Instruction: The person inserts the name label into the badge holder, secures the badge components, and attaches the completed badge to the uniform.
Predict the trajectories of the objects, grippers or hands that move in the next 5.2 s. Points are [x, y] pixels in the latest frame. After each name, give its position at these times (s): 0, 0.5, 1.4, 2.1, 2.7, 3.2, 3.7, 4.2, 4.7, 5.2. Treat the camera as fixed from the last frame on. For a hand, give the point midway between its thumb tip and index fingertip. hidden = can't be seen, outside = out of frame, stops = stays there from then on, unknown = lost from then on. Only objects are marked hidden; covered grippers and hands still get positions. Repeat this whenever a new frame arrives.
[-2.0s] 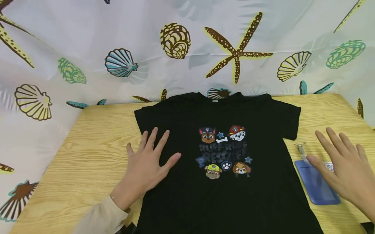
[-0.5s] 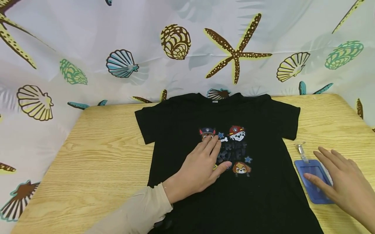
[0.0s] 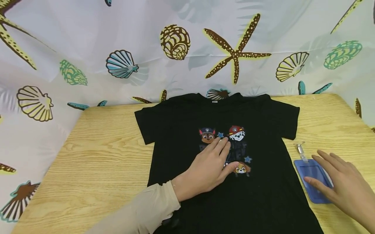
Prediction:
blue plastic badge holder: [315, 181] [315, 181] [315, 181] [317, 179] [319, 179] [319, 179] [319, 177] [320, 173] [320, 165] [310, 159]
metal badge clip with clear strap: [301, 151] [301, 151] [301, 151] [301, 151] [303, 151] [300, 145] [299, 143] [307, 144] [296, 134] [286, 131]
left hand: [219, 149] [237, 147] [267, 142] [278, 146] [276, 154] [284, 158] [281, 154] [285, 150] [279, 144] [269, 141]
right hand: [286, 161] [287, 167] [288, 175] [291, 175] [289, 178] [289, 175] [291, 172] [298, 169] [303, 157] [296, 159]

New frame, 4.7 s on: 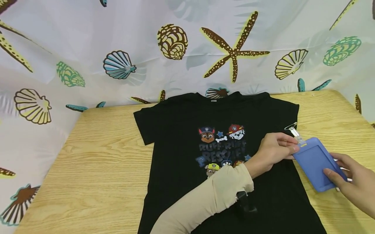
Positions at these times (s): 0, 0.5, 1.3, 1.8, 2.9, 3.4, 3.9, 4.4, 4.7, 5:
blue plastic badge holder: [319, 164] [309, 159] [298, 154] [286, 149] [267, 142] [270, 144] [264, 139] [259, 140] [244, 141] [250, 151]
metal badge clip with clear strap: [295, 133] [285, 130] [266, 132] [252, 131] [231, 130] [230, 148] [229, 144] [226, 142] [227, 139] [229, 144]
left hand: [278, 144] [268, 140] [255, 144] [242, 142] [220, 141] [210, 137] [215, 147] [209, 144] [211, 142] [213, 145]
right hand: [302, 156] [295, 158] [288, 148] [275, 142] [259, 135] [264, 136] [263, 142] [263, 144] [251, 154] [246, 155]

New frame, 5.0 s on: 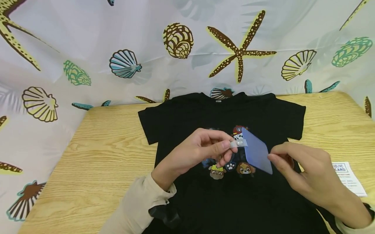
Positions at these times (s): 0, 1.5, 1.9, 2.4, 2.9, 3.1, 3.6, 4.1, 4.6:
blue plastic badge holder: [256, 151] [245, 156] [243, 157] [244, 162] [240, 161] [237, 156] [238, 156] [240, 153] [238, 152]
metal badge clip with clear strap: [234, 144] [241, 156] [240, 156] [239, 152] [237, 150] [235, 150] [236, 150] [236, 146] [235, 143]
left hand: [218, 145] [229, 155] [227, 156] [222, 154] [215, 150] [214, 150] [214, 149] [214, 146] [213, 144]
right hand: [252, 156] [232, 157] [232, 156] [237, 153] [239, 151] [239, 151] [236, 152] [240, 146] [224, 145]

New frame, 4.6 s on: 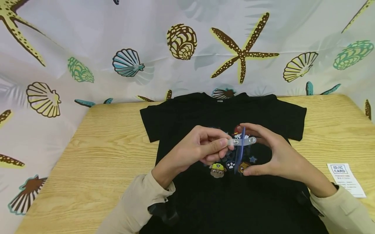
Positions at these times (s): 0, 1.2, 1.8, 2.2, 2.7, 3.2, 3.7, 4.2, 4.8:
blue plastic badge holder: [240, 151] [245, 150] [246, 145] [247, 142] [262, 131] [265, 131] [264, 132] [262, 135] [259, 139]
metal badge clip with clear strap: [237, 142] [240, 146] [238, 140] [233, 136] [228, 124] [245, 127] [248, 131] [245, 133] [244, 135]
left hand: [215, 142] [218, 145] [216, 141] [209, 135] [209, 128] [226, 129] [228, 131] [223, 134] [223, 134]
right hand: [226, 144] [224, 147] [226, 144] [227, 141] [242, 129] [245, 128] [243, 130] [242, 132] [238, 136]

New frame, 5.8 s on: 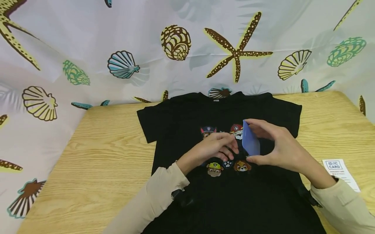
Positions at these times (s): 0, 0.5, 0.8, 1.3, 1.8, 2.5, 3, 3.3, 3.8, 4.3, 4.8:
blue plastic badge holder: [250, 140] [250, 142] [250, 140] [246, 124] [235, 125] [239, 134] [237, 137] [237, 138] [236, 138] [236, 139] [232, 141]
left hand: [222, 139] [228, 157] [226, 156] [219, 142] [203, 126] [205, 131] [205, 135] [204, 135] [204, 135] [204, 136] [202, 138]
right hand: [230, 137] [231, 130] [233, 126] [242, 114] [240, 125] [243, 132] [241, 134] [241, 134] [241, 135] [239, 133] [235, 137]

